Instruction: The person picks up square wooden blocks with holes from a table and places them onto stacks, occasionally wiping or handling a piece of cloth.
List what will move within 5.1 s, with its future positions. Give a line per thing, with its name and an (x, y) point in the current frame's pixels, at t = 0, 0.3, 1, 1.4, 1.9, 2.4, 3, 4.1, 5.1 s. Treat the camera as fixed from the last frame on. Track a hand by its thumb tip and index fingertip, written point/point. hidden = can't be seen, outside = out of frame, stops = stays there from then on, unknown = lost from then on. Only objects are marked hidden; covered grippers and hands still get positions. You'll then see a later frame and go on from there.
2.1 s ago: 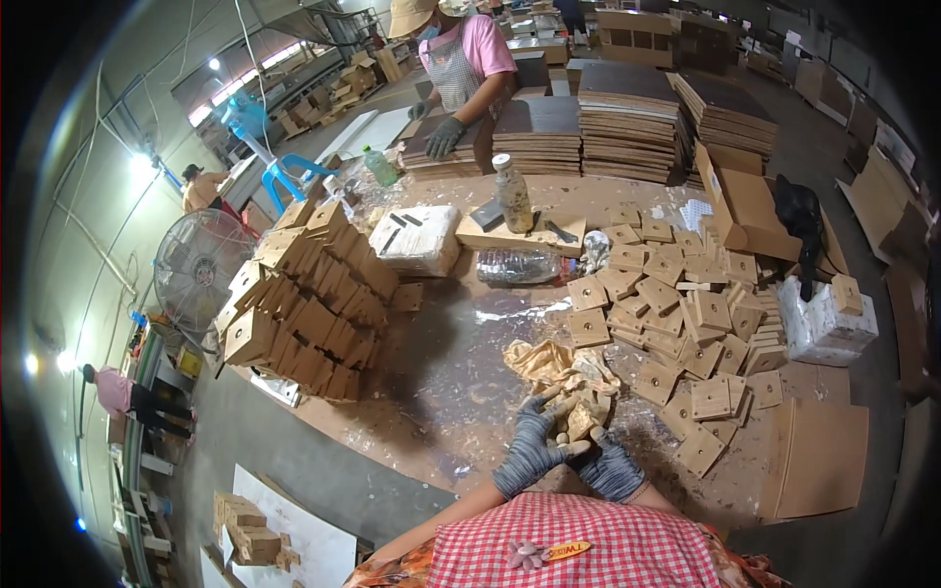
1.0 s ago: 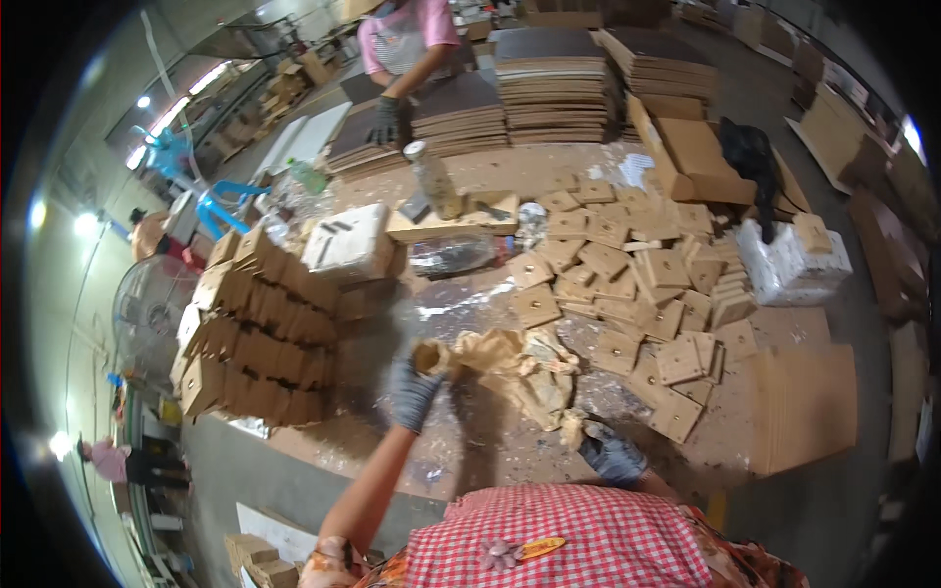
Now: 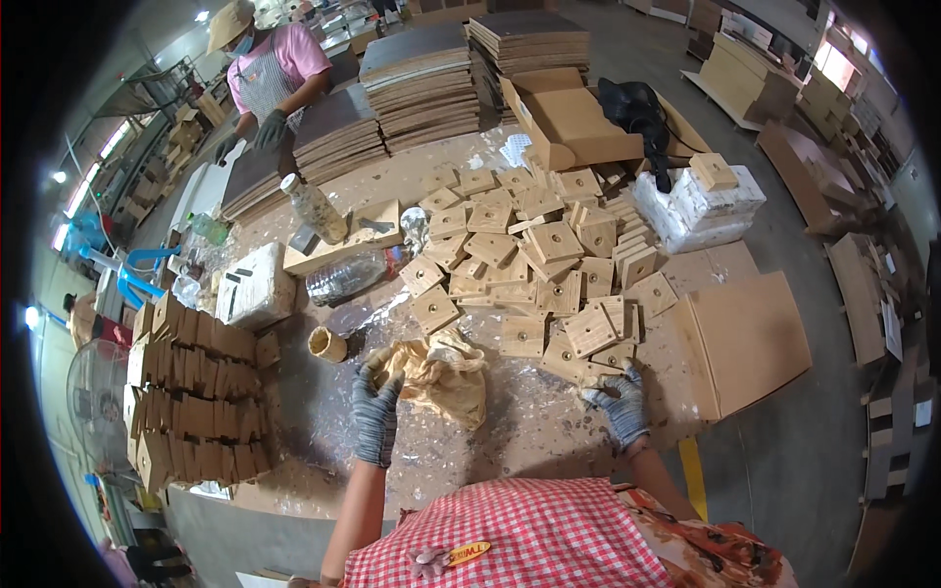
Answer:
small stained applicator wad: (593, 394) (595, 392) (558, 396) (500, 383) (484, 394) (473, 400) (480, 397) (511, 404) (513, 373)
square wooden blocks with holes: (607, 385) (598, 381) (540, 397) (493, 420) (464, 408) (464, 416) (465, 417) (441, 408) (463, 430)
left hand: (399, 375)/(387, 353) (400, 407)/(386, 386) (494, 420)/(484, 392) (489, 426)/(492, 409) (477, 426)/(468, 423) (479, 436)/(464, 428) (478, 440)/(465, 427) (436, 426)/(438, 412) (443, 432)/(454, 427)
right hand: (589, 391)/(597, 386) (591, 393)/(603, 385) (559, 402)/(565, 395) (507, 401)/(507, 379) (484, 413)/(483, 384) (475, 418)/(480, 390) (482, 414)/(485, 392) (510, 417)/(509, 395) (509, 394)/(513, 370)

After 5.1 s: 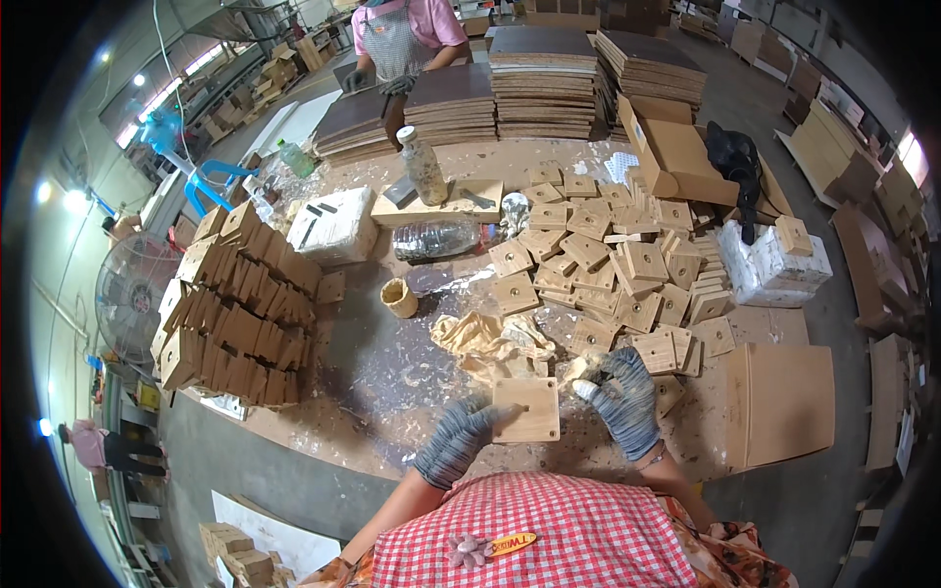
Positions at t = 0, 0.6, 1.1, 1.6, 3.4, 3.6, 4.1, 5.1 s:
small stained applicator wad: (582, 370) (539, 414) (573, 390) (588, 393) hidden (581, 410) hidden hidden
large stained cream rag: (490, 345) (490, 345) (490, 345) (490, 345) (502, 343) (484, 359) (489, 366) (508, 358)
square wooden blocks with holes: (525, 410) (511, 383) (509, 385) (458, 386) (488, 405) (477, 406) (494, 424) (504, 419)
left hand: (509, 407)/(514, 406) (502, 394)/(503, 381) (497, 398)/(499, 380) (449, 396)/(448, 376) (479, 416)/(482, 399) (491, 417)/(489, 402) (495, 420)/(495, 400) (490, 408)/(486, 394)
right hand: (580, 386)/(589, 366) (530, 431)/(542, 411) (570, 398)/(590, 383) (574, 406)/(586, 378) (520, 356)/(524, 347) (476, 398)/(491, 372) (490, 403)/(495, 372) (525, 373)/(522, 372)

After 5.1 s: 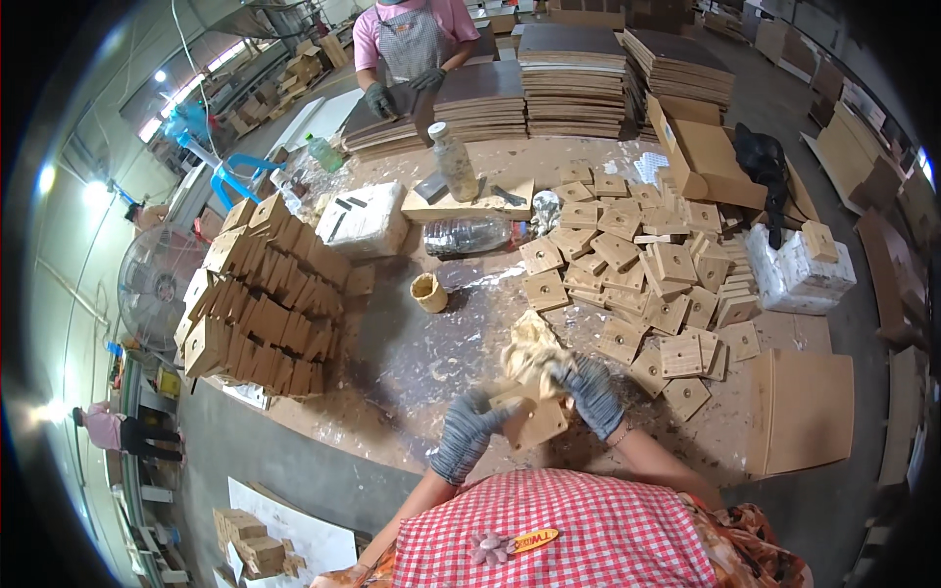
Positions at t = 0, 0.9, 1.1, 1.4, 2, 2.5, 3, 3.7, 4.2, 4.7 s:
small stained applicator wad: hidden hidden hidden hidden (605, 401) (606, 386) (551, 377) (491, 419) (497, 414) (549, 390)
large stained cream rag: (535, 356) (547, 349) (538, 355) (540, 364) (551, 344) stops
square wooden blocks with holes: (529, 416) (510, 382) (507, 384) (509, 378) (491, 386) (519, 392) (530, 407) (492, 427) (487, 442) (508, 425)
left hand: (516, 405)/(512, 391) (490, 386)/(487, 371) (503, 391)/(486, 365) (501, 398)/(510, 363) (480, 391)/(483, 379) (514, 401)/(514, 389) (531, 416)/(526, 407) (501, 438)/(495, 428) (489, 450)/(484, 446) (505, 437)/(504, 427)
right hand: (551, 371)/(548, 370) (560, 349)/(557, 336) (543, 368)/(538, 355) (547, 356)/(538, 351) (595, 396)/(607, 377) (613, 395)/(608, 381) (553, 403)/(551, 370) (499, 447)/(485, 414) (500, 429)/(497, 407) (551, 407)/(541, 385)

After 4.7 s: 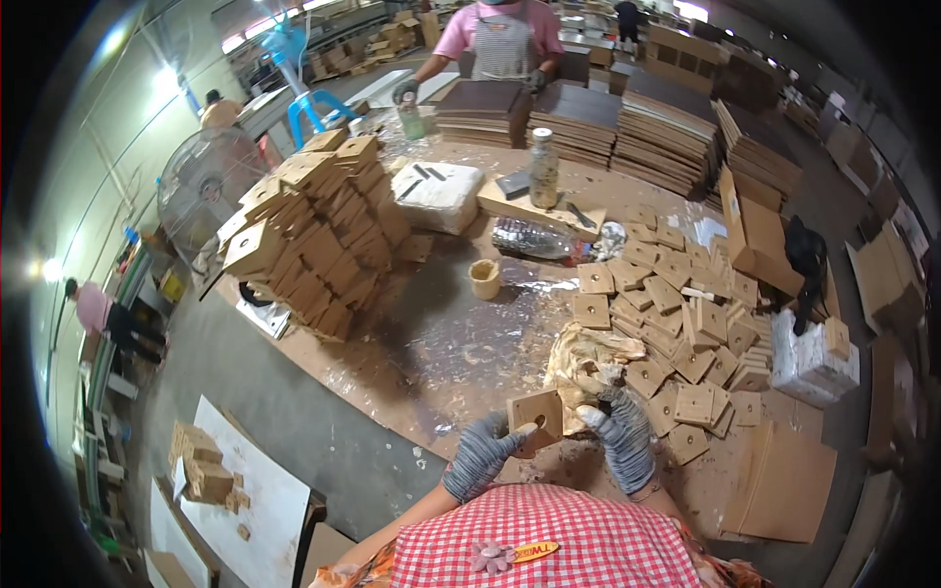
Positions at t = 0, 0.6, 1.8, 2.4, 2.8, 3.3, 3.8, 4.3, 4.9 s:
small stained applicator wad: (590, 394) (557, 400) (598, 388) (581, 391) (585, 418) (602, 405) (592, 408) (592, 394) (583, 417)
square wooden blocks with holes: (535, 419) (537, 409) (541, 422) (540, 411) (533, 395) (542, 403) (545, 409) (549, 416) (538, 402)
left hand: (532, 429)/(528, 421) (543, 423)/(537, 418) (533, 423)/(528, 429) (526, 406)/(522, 420) (518, 393)/(520, 395) (528, 395)/(539, 394) (534, 406)/(537, 399) (539, 409)/(543, 412) (528, 397)/(533, 393)
right hand: (589, 408)/(584, 388) (566, 424)/(558, 397) (597, 412)/(594, 391) (588, 412)/(589, 388) (598, 440)/(594, 418) (611, 413)/(608, 392) (585, 425)/(594, 397) (602, 413)/(600, 396) (590, 437)/(583, 421)

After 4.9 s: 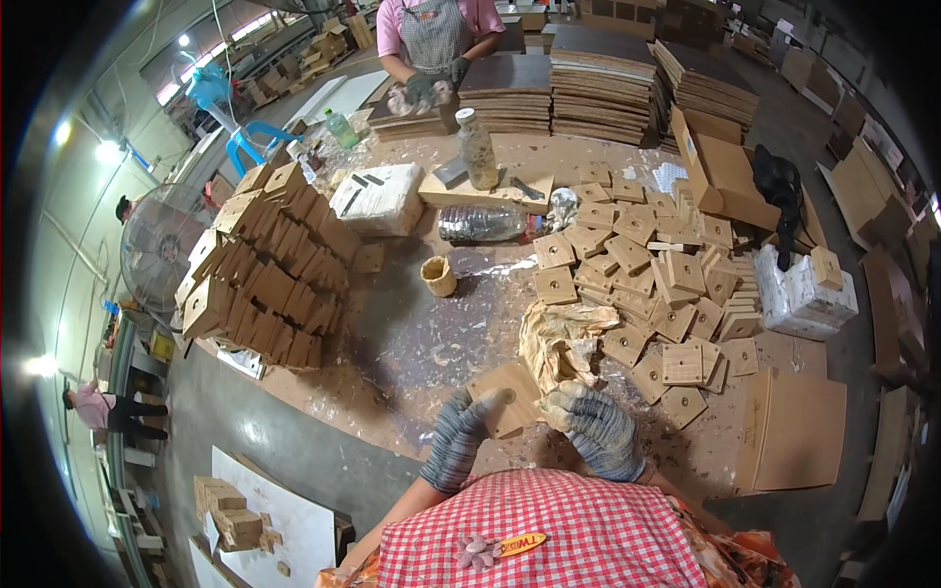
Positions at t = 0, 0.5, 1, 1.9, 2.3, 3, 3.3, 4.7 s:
small stained applicator wad: (557, 406) (561, 419) (544, 431) (575, 376) (534, 423) (569, 383) (567, 384) (575, 381)
square wooden blocks with holes: (507, 398) (509, 407) (509, 394) (525, 410) (518, 381) (527, 400) (523, 397) (516, 388)
left hand: (492, 397)/(502, 389) (491, 405)/(499, 398) (496, 394)/(506, 391) (524, 421)/(522, 411) (521, 407)/(519, 408) (514, 415)/(514, 400) (528, 414)/(536, 399) (500, 391)/(515, 383)
right hand: (569, 425)/(558, 410) (560, 438)/(555, 413) (552, 452)/(542, 423) (574, 400)/(569, 370) (542, 451)/(527, 422) (569, 407)/(567, 376) (567, 407)/(565, 375) (573, 400)/(580, 372)

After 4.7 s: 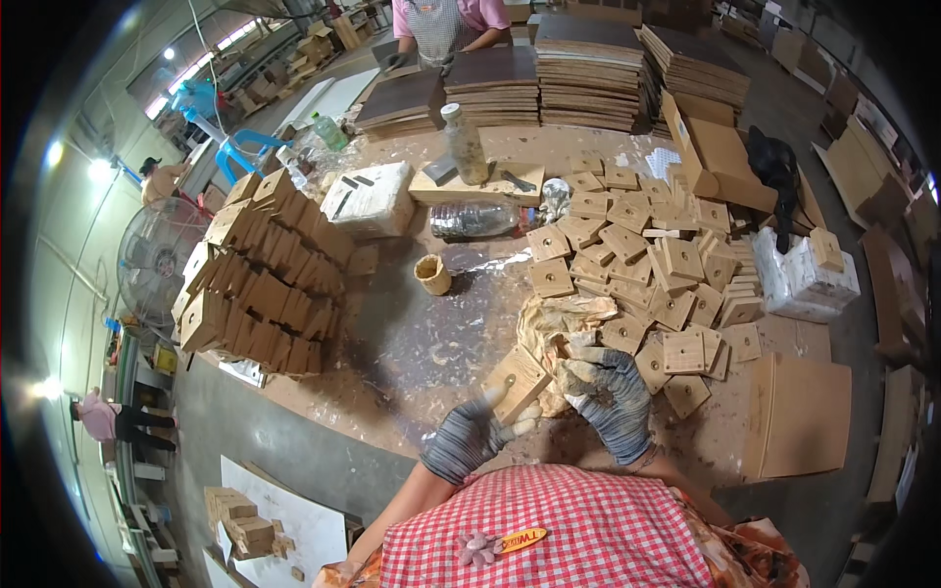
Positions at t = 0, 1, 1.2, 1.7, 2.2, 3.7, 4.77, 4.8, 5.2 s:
small stained applicator wad: (573, 375) (584, 370) (581, 371) (559, 390) (607, 369) (607, 401) hidden hidden hidden
large stained cream rag: (557, 329) (557, 329) (557, 329) (557, 329) (557, 329) (516, 363) (536, 359) stops
square wooden blocks with holes: (515, 384) (538, 404) (543, 402) (531, 408) (515, 396) (511, 423) (515, 412) stops
left hand: (498, 388)/(513, 379) (520, 426)/(521, 405) (528, 428)/(525, 406) (528, 426)/(526, 405) (509, 404)/(513, 397) (508, 420)/(501, 408) (507, 416)/(500, 405) stops
right hand: (572, 394)/(579, 366) (585, 391)/(584, 364) (582, 391)/(580, 361) (568, 412)/(550, 386) (600, 382)/(604, 360) (511, 406)/(508, 387) (535, 380)/(535, 369) (534, 383)/(534, 368) (531, 400)/(528, 369)

